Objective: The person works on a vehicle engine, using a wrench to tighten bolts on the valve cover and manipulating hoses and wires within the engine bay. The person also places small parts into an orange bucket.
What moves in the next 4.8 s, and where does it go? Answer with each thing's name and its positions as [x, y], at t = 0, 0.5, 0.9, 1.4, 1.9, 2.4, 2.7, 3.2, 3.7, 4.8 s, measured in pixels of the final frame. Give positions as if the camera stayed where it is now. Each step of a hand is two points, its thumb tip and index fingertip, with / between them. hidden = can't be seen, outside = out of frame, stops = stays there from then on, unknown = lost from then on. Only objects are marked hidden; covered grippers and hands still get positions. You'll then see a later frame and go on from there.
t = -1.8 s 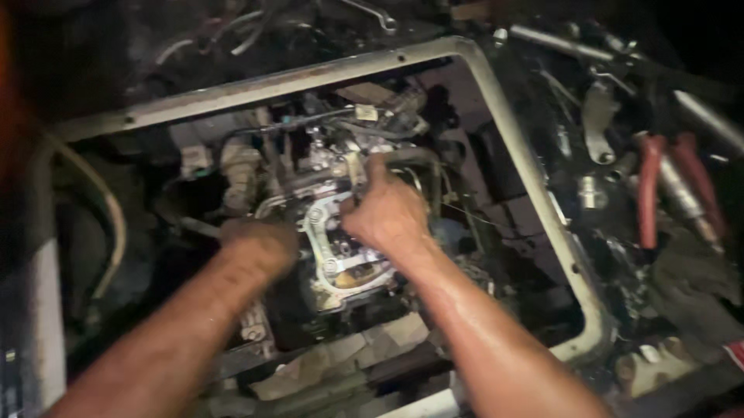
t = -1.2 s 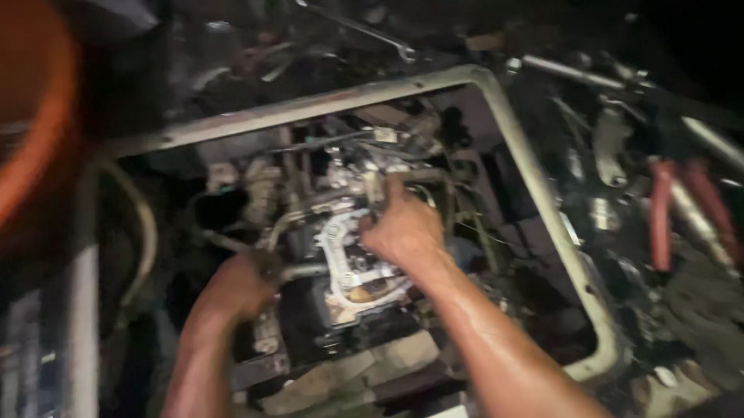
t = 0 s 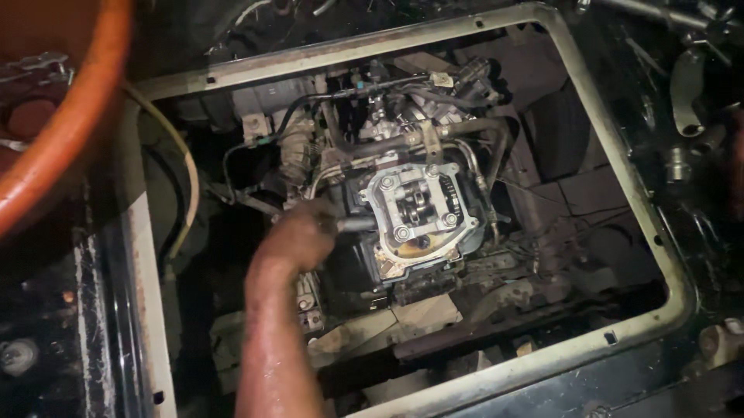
steel tubular socket wrench: [351, 224] [350, 226] [350, 225] [340, 225] [339, 219] [345, 222] [348, 224] [334, 225] [347, 222] hidden
green-handled screwdriver: hidden [356, 145] [337, 162] [353, 269] [371, 222] [329, 172] [371, 221] [355, 203] [343, 190] hidden
left hand: [331, 230]/[334, 213] [327, 239]/[330, 210] [327, 239]/[330, 216] [320, 241]/[336, 210] [325, 226]/[328, 203] [331, 212]/[329, 225] [327, 232]/[328, 212] [276, 169]/[261, 175] [322, 242]/[325, 233] [328, 230]/[328, 229]

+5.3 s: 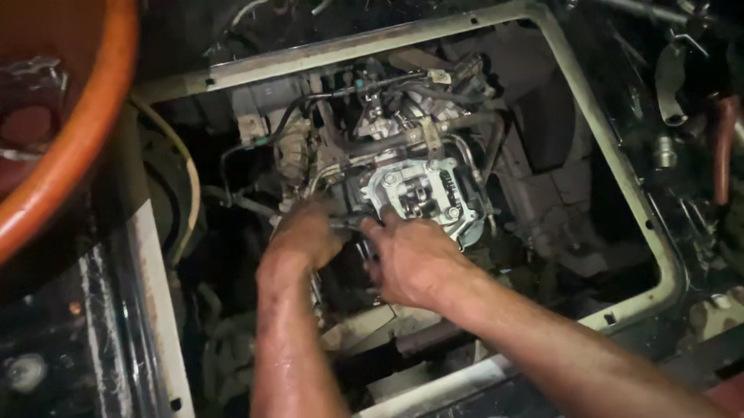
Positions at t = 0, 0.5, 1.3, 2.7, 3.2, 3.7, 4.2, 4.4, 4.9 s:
green-handled screwdriver: hidden [313, 183] [322, 216] [346, 224] [325, 192] [302, 199] [308, 220] [319, 213] [303, 187]
left hand: [331, 240]/[336, 222] [323, 223]/[324, 221] [326, 241]/[339, 215] [333, 244]/[342, 223] [326, 230]/[335, 212] [325, 235]/[331, 207] [321, 236]/[323, 220] [321, 236]/[320, 227] [317, 240]/[321, 230]
right hand: [370, 268]/[366, 219] [333, 165]/[328, 162] [343, 216]/[364, 192] [345, 224]/[371, 195] [357, 186]/[364, 165] [334, 210]/[341, 175] [334, 209]/[343, 170] [337, 207]/[343, 171] [340, 192]/[362, 149]

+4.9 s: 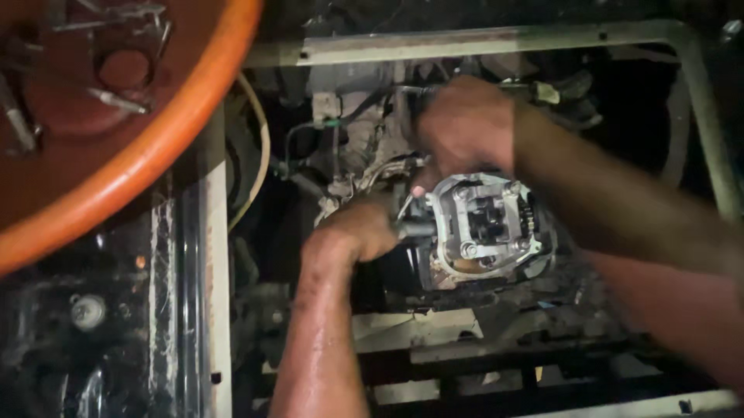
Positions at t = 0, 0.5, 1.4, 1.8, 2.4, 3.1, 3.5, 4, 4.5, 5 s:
steel tubular socket wrench: [412, 230] [446, 135] outside outside stops
green-handled screwdriver: [415, 189] [413, 167] outside hidden hidden outside stops
small bent metal bracket: [116, 19] [116, 19] [116, 19] [116, 19] [131, 29] [148, 40] outside [101, 13] outside [482, 156]
left hand: [391, 238]/[395, 228] [428, 171]/[424, 150] [382, 3]/outside [341, 25]/outside [274, 158]/[247, 139] [138, 46]/[153, 2] [118, 37]/outside [103, 58]/[93, 28] outside [529, 181]/[513, 172]
right hand: [429, 197]/[460, 158] [560, 168]/[538, 173] [456, 242]/[464, 179] [458, 252]/[457, 193] [427, 287]/[433, 261] [435, 298]/[425, 262] [450, 299]/[441, 268] [453, 291]/[443, 262] [447, 283]/[436, 253] [534, 154]/[511, 156]

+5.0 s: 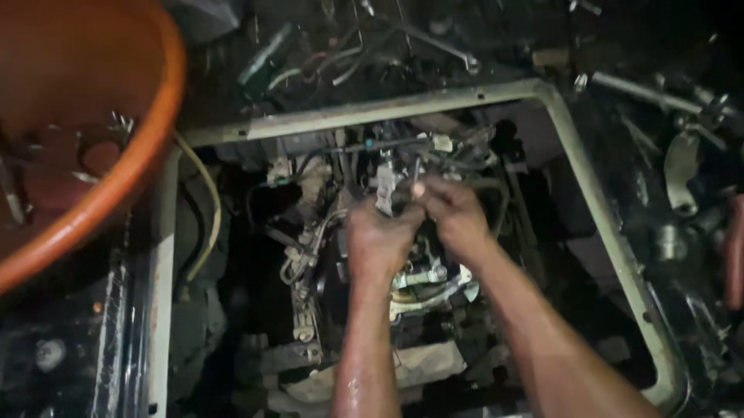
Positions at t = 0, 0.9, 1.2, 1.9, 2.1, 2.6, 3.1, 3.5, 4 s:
small bent metal bracket: [386, 188] [365, 166] [369, 166] [511, 196] [518, 173] hidden hidden hidden hidden
left hand: [414, 204]/[404, 198] [365, 170]/[371, 164] [369, 172]/[373, 171] [465, 211]/[470, 180] [448, 222]/[457, 201] [436, 211]/[452, 202] [434, 201]/[457, 205] [443, 220]/[451, 200] [448, 218]/[454, 200]
right hand: [414, 183]/[403, 186] [415, 187]/[413, 180] [412, 183]/[411, 170] [518, 207]/[530, 193] [505, 197]/[525, 181] [471, 214]/[476, 204] [468, 214]/[483, 205] [471, 212]/[481, 208] [475, 215]/[475, 216]

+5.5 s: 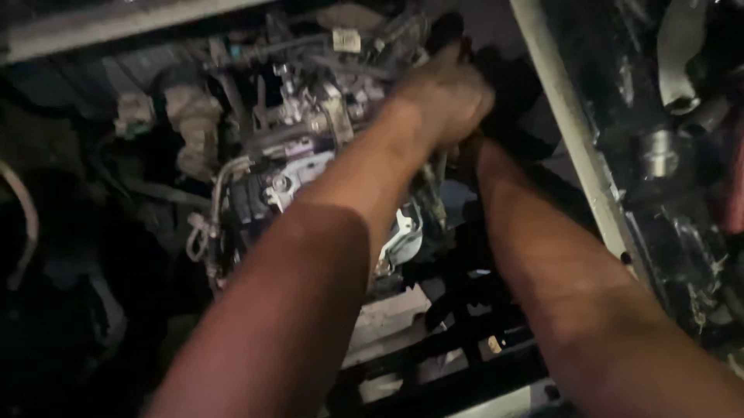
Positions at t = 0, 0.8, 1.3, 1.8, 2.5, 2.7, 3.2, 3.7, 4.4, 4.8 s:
left hand: [468, 116]/[465, 110] [463, 130]/[458, 120] [447, 127]/[439, 113] [457, 134]/[446, 111] [452, 133]/[439, 108] [459, 138]/[440, 111] [450, 124]/[439, 107] unknown
right hand: [435, 122]/[440, 120] [433, 125]/[446, 124] [435, 134]/[448, 138] [436, 136]/[448, 140] [438, 139]/[450, 142] [439, 139]/[449, 142] [435, 139]/[446, 142] [435, 142]/[445, 143] [416, 141]/[419, 142] [419, 142]/[424, 143]

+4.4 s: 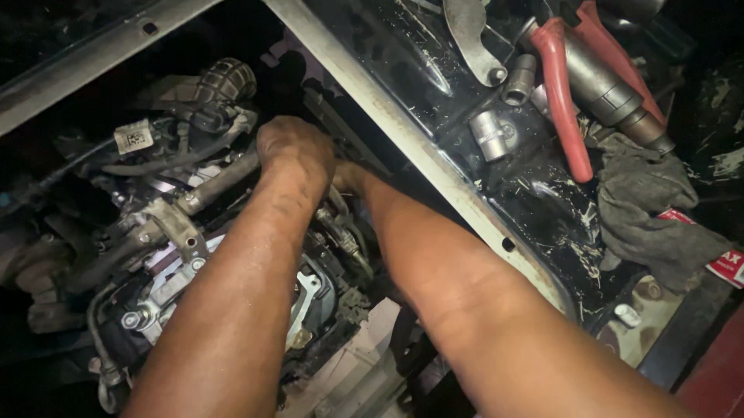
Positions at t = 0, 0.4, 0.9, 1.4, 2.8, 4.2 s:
left hand: [317, 159]/[310, 150] [314, 164]/[306, 151] [315, 162]/[308, 150] [328, 170]/[308, 151] [320, 167]/[310, 150] [331, 169]/[313, 159]
right hand: [323, 184]/[328, 183] [327, 183]/[333, 182] [327, 186]/[332, 185] [331, 184]/[337, 182] [324, 187]/[327, 189] [345, 143]/[352, 140]

